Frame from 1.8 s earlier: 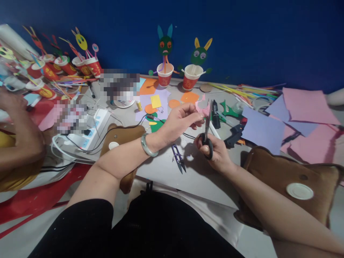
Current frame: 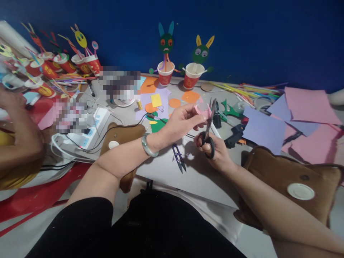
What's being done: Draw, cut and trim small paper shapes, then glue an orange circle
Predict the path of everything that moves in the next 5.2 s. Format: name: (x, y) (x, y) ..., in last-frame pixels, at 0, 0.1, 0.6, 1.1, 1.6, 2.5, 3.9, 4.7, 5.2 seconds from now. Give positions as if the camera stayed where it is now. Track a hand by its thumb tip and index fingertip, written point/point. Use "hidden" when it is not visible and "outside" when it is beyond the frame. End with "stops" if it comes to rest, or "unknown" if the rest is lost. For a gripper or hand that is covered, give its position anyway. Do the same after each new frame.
left hand: (207, 113)/(202, 117) (207, 114)/(201, 117) (207, 114)/(203, 117) (208, 113)/(202, 116) (208, 113)/(201, 115) (210, 112)/(196, 115) (210, 107)/(192, 113) (204, 106)/(192, 109) (209, 105)/(191, 109)

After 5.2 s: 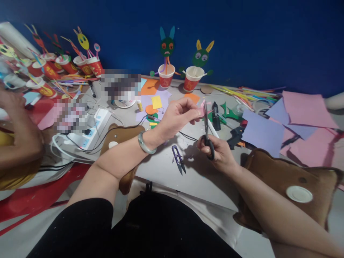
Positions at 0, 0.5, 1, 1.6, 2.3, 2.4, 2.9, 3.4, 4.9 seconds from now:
left hand: (209, 108)/(192, 111) (212, 109)/(196, 115) (213, 108)/(194, 115) (204, 115)/(195, 119) (211, 120)/(194, 122) (211, 120)/(194, 121) (213, 118)/(193, 121) (213, 117)/(194, 119) (205, 115)/(193, 118)

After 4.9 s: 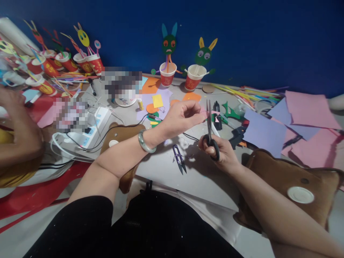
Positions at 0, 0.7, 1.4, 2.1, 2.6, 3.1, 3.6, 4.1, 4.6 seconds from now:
left hand: (208, 114)/(195, 118) (207, 113)/(194, 116) (208, 111)/(195, 115) (214, 117)/(196, 120) (215, 117)/(196, 120) (212, 115)/(197, 120) (212, 112)/(196, 120) (207, 111)/(195, 119) (210, 112)/(196, 118)

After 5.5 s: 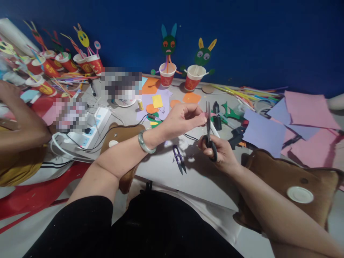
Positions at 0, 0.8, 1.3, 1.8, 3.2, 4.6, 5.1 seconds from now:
left hand: (215, 118)/(196, 121) (215, 114)/(196, 120) (216, 114)/(198, 120) (217, 116)/(198, 122) (217, 101)/(200, 118) (215, 117)/(194, 119) (213, 115)/(193, 118)

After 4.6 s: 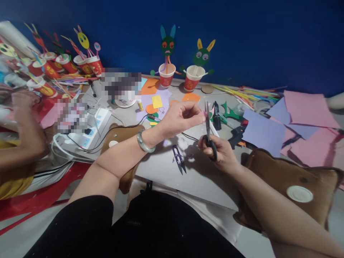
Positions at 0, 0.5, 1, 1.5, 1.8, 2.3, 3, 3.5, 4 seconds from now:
left hand: (214, 117)/(194, 119) (212, 115)/(192, 118) (213, 113)/(196, 117) (213, 114)/(195, 118) (213, 114)/(195, 118) (213, 113)/(195, 117) (213, 113)/(195, 116) (208, 111)/(192, 114) (207, 110)/(193, 114)

